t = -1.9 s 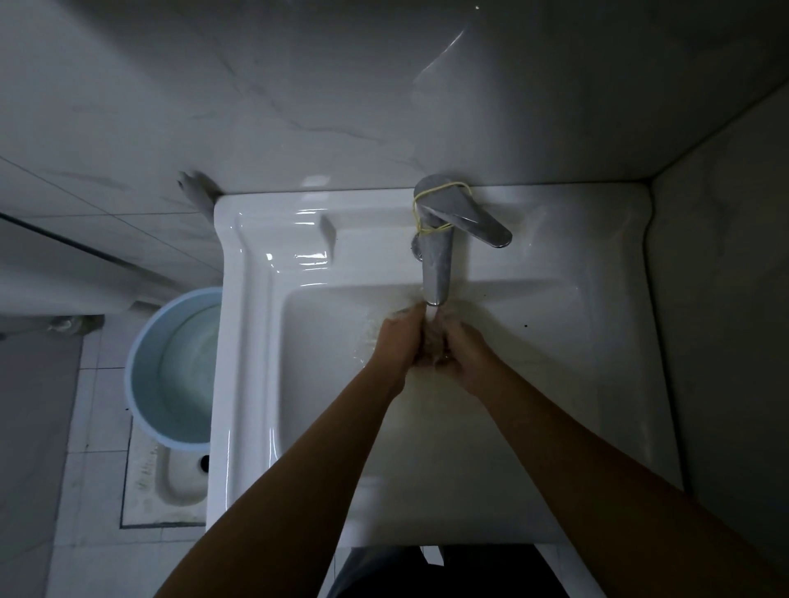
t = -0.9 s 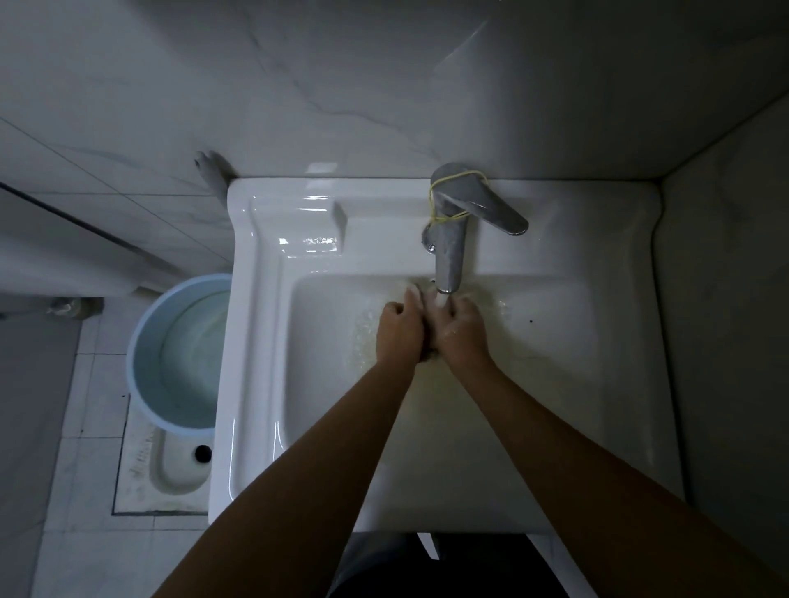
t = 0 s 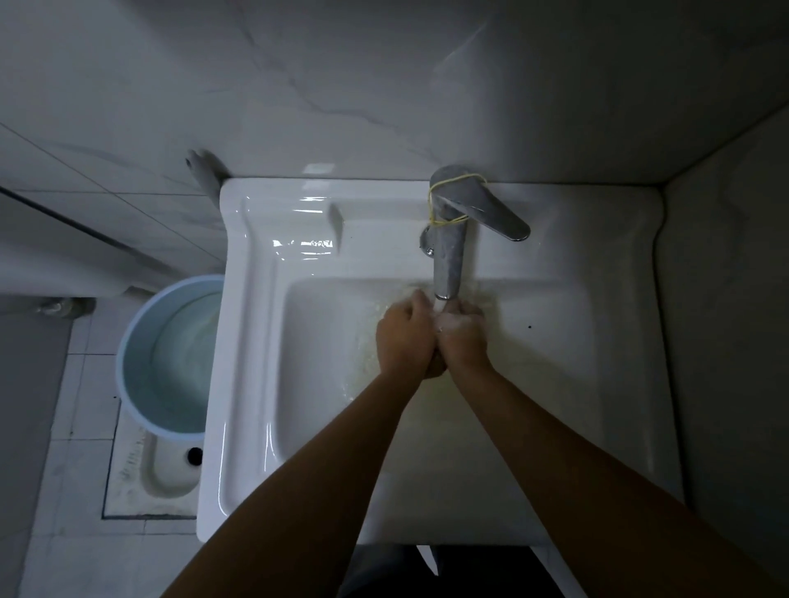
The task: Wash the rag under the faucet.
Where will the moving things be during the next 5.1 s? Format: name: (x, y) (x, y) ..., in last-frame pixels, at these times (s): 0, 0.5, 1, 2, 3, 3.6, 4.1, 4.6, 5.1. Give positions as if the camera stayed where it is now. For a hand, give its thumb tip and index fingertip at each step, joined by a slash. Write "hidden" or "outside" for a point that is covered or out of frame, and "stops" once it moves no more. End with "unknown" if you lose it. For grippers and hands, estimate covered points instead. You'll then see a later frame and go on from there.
tan cloth rag: (435, 351) (433, 326) (421, 334) (387, 365) (436, 401) (418, 375) (409, 343) (417, 360) (417, 363)
chrome faucet lever: (488, 210) (488, 210) (488, 210) (489, 216) (501, 236) stops
left hand: (416, 295)/(436, 321) (421, 288)/(427, 300) (421, 296)/(434, 316) (388, 343)/(383, 337) (390, 364)/(413, 355) (407, 373)/(399, 355) (389, 354)/(386, 330) (407, 364)/(398, 352) (424, 407)/(407, 392)
right hand: (437, 300)/(432, 312) (441, 295)/(428, 302) (420, 316)/(420, 321) (515, 243)/(493, 270) (417, 364)/(407, 400) (418, 423)/(434, 422) (412, 373)/(431, 360) (422, 379)/(435, 374) (429, 357)/(429, 352)

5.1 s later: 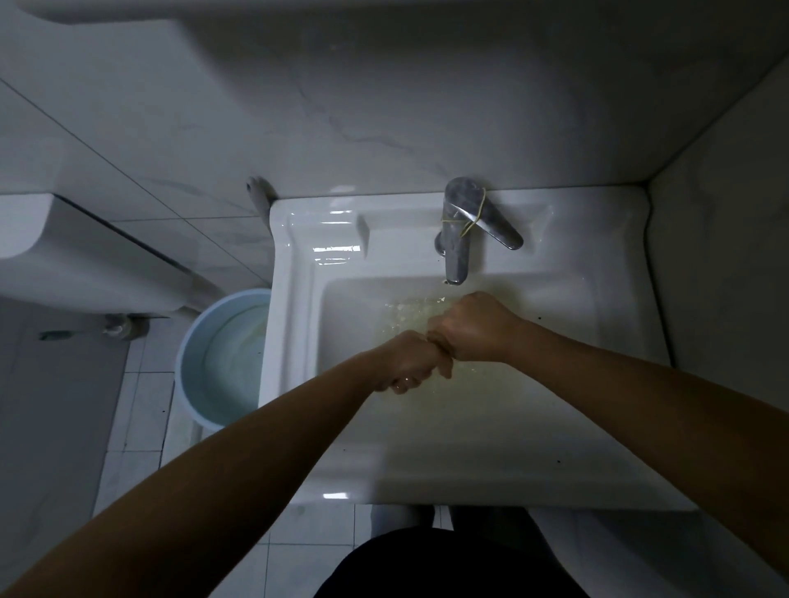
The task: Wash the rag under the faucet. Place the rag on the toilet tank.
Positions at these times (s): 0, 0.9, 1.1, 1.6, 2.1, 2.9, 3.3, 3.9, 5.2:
tan cloth rag: (435, 342) (472, 360) (460, 336) (436, 328) (453, 328) (430, 317) (448, 333) (430, 325) (437, 441)
left hand: (442, 377)/(426, 363) (442, 343)/(457, 357) (431, 330)/(451, 329) (350, 283)/(382, 292) (417, 278)/(430, 257) (347, 236)/(345, 277) (340, 286)/(354, 298) (318, 249)/(348, 280) (394, 451)/(394, 429)
right hand: (446, 338)/(445, 334) (456, 384)/(474, 352) (456, 366)/(470, 329) (502, 327)/(502, 345) (458, 296)/(467, 287) (513, 304)/(537, 330) (512, 295)/(521, 308) (506, 287)/(513, 312) (494, 430)/(487, 411)

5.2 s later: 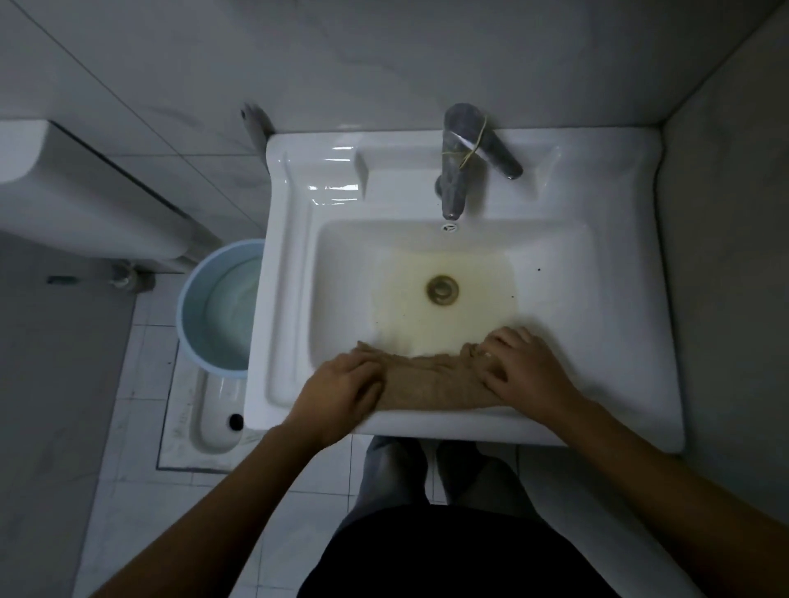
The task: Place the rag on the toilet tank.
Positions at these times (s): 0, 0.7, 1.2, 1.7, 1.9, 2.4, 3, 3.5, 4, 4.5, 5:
tan cloth rag: (427, 380) (429, 362) (396, 406) (396, 414) (390, 415) (322, 428) (348, 415) (337, 449) (317, 433) (325, 430) (325, 398)
left hand: (383, 385)/(384, 366) (354, 333)/(348, 350) (325, 377)/(315, 371) (342, 428)/(342, 400) (335, 430)/(336, 401) (286, 421)/(290, 412) (322, 394)/(324, 357) (304, 433)/(305, 424) (280, 394)/(283, 394) (297, 435)/(296, 437) (301, 382)/(295, 395)
right hand: (484, 372)/(478, 355) (486, 342)/(485, 354) (463, 383)/(474, 383) (461, 392)/(477, 400) (456, 407)/(469, 395) (305, 405)/(311, 387) (369, 391)/(373, 384) (363, 442)/(355, 420) (356, 388)/(355, 388) (364, 433)/(363, 434) (330, 420)/(338, 390)

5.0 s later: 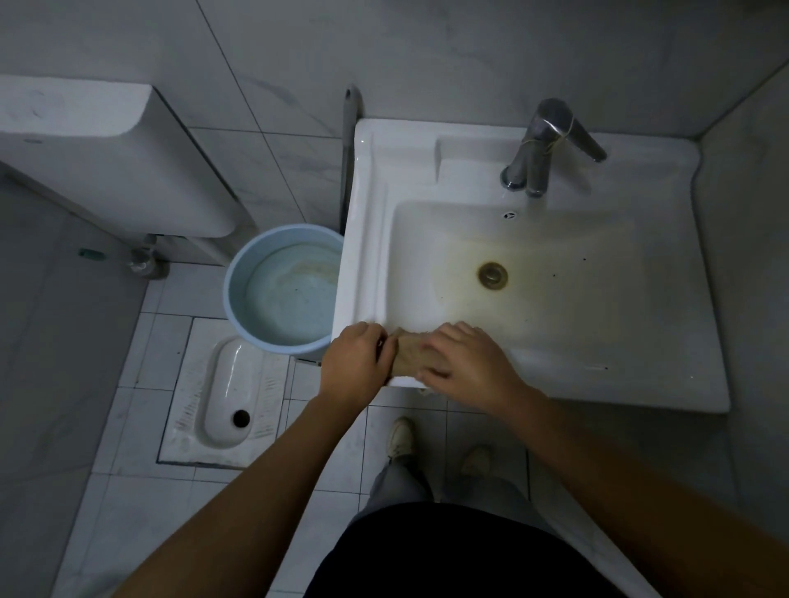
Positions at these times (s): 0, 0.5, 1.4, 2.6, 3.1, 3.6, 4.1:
tan cloth rag: (413, 353) (399, 355) outside outside (76, 438) (4, 298) outside
left hand: (391, 336)/(381, 350) (343, 399)/(345, 391) outside outside outside outside outside
right hand: (422, 370)/(424, 346) (416, 364)/(417, 348) outside outside (81, 435)/(79, 445) (17, 299)/(9, 302) outside

